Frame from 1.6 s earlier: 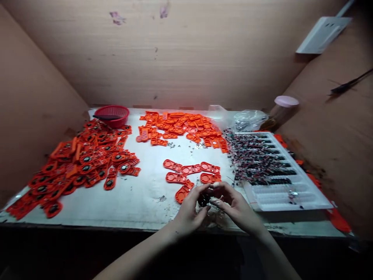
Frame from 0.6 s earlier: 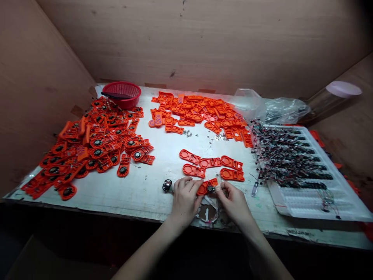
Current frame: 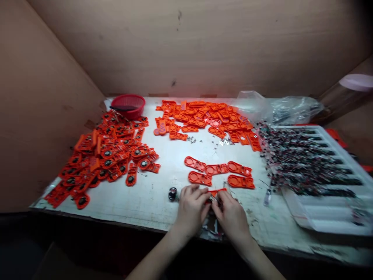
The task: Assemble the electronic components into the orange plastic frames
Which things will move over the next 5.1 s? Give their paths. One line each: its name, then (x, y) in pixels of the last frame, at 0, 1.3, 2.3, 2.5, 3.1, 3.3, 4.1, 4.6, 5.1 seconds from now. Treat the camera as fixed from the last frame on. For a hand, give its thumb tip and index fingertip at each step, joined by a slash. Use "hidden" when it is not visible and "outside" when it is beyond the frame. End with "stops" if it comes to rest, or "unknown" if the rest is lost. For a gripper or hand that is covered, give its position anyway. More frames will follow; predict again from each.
left hand: (209, 204)/(213, 196) (209, 194)/(215, 194) (220, 196)/(226, 194) (219, 192)/(221, 191) (212, 198)/(213, 196) (212, 199)/(214, 198) (211, 199)/(213, 198) (210, 199)/(212, 200) (207, 200)/(209, 192)
right hand: (216, 198)/(216, 204) (227, 194)/(227, 187) (231, 196)/(228, 199) (229, 196)/(225, 198) (226, 196)/(229, 201) (225, 194)/(227, 199) (221, 192)/(225, 196) (220, 192)/(221, 195) (221, 200)/(224, 199)

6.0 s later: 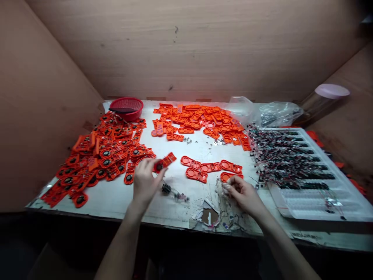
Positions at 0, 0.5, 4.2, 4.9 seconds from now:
orange plastic frame: (164, 163) (148, 165) hidden hidden
black smartphone: (122, 110) (122, 110) (191, 147) (201, 145)
black round speaker with wires: (166, 189) (157, 184) (219, 169) (236, 168)
left hand: (167, 169)/(163, 162) (148, 167)/(149, 162) (195, 171)/(157, 142) (202, 167)/(172, 143)
right hand: (223, 184)/(227, 189) (158, 199)/(156, 181) (227, 169)/(215, 165) (251, 169)/(240, 163)

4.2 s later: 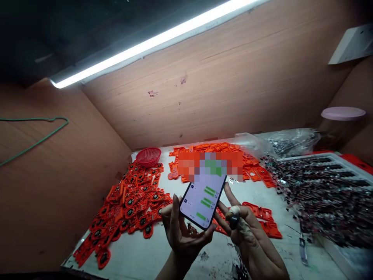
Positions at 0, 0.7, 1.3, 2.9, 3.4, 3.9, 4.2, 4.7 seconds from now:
orange plastic frame: (268, 229) (268, 229) (268, 229) (268, 229) (268, 229) (258, 226) (260, 223) (264, 223)
black smartphone: (203, 194) (218, 191) (216, 194) hidden hidden hidden hidden hidden
black round speaker with wires: (234, 221) (255, 222) (267, 234) hidden (270, 263) (257, 222) (258, 224) hidden
left hand: (211, 223)/(171, 196) (217, 217)/(186, 193) (217, 222)/(181, 196) outside outside/(244, 252) (255, 236)/(258, 225) (258, 229)/(260, 224) (256, 224)/(257, 222)
right hand: (239, 224)/(227, 218) (265, 224)/(252, 215) (275, 237)/(258, 234) unknown

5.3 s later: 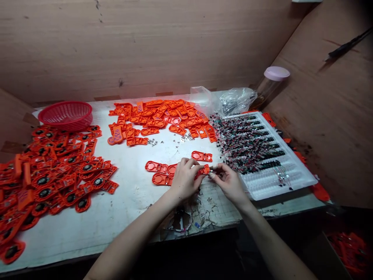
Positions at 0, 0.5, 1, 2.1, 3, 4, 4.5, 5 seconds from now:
left hand: (204, 175)/(204, 169) (204, 175)/(203, 172) (198, 177)/(198, 174) (199, 178)/(198, 176) stops
right hand: (210, 173)/(212, 171) (210, 171)/(212, 176) (208, 171)/(210, 176) (206, 172)/(209, 176) stops

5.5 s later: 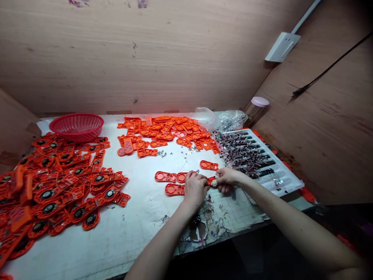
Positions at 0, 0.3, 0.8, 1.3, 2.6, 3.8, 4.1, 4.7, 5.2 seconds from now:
orange plastic frame: (209, 182) (208, 181) (209, 176) (115, 187) (122, 188) stops
orange plastic frame: (175, 190) (175, 190) (175, 190) (175, 190) (180, 192) (192, 194) (192, 193) (198, 194) (194, 191)
black round speaker with wires: (195, 220) (195, 220) (195, 220) (199, 221) (203, 227) stops
left hand: (209, 186)/(210, 187) (210, 186)/(211, 187) (214, 181)/(214, 183) (131, 196)/(126, 191) (177, 197)/(179, 195) (187, 197)/(190, 194) (187, 196)/(190, 195) (200, 196)/(203, 191) (196, 191)/(196, 187)
right hand: (209, 185)/(216, 180) (211, 184)/(217, 181) (223, 175)/(224, 176) (210, 224)/(200, 219) (229, 191)/(229, 182) (203, 198)/(202, 200) (204, 201)/(203, 198) (207, 193)/(207, 198) (204, 192)/(204, 196)

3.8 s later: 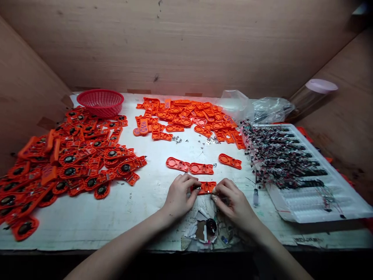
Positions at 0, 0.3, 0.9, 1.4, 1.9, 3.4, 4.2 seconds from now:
left hand: (197, 189)/(201, 187) (197, 189)/(201, 189) (213, 192)/(217, 188) (209, 186)/(209, 181) (202, 192)/(205, 191) (200, 193)/(201, 194) (193, 190)/(194, 191)
right hand: (216, 195)/(215, 197) (216, 198)/(217, 195) (223, 191)/(221, 196) (218, 188)/(218, 193) (214, 186)/(218, 193) (210, 189)/(213, 191) (213, 192)/(215, 187)

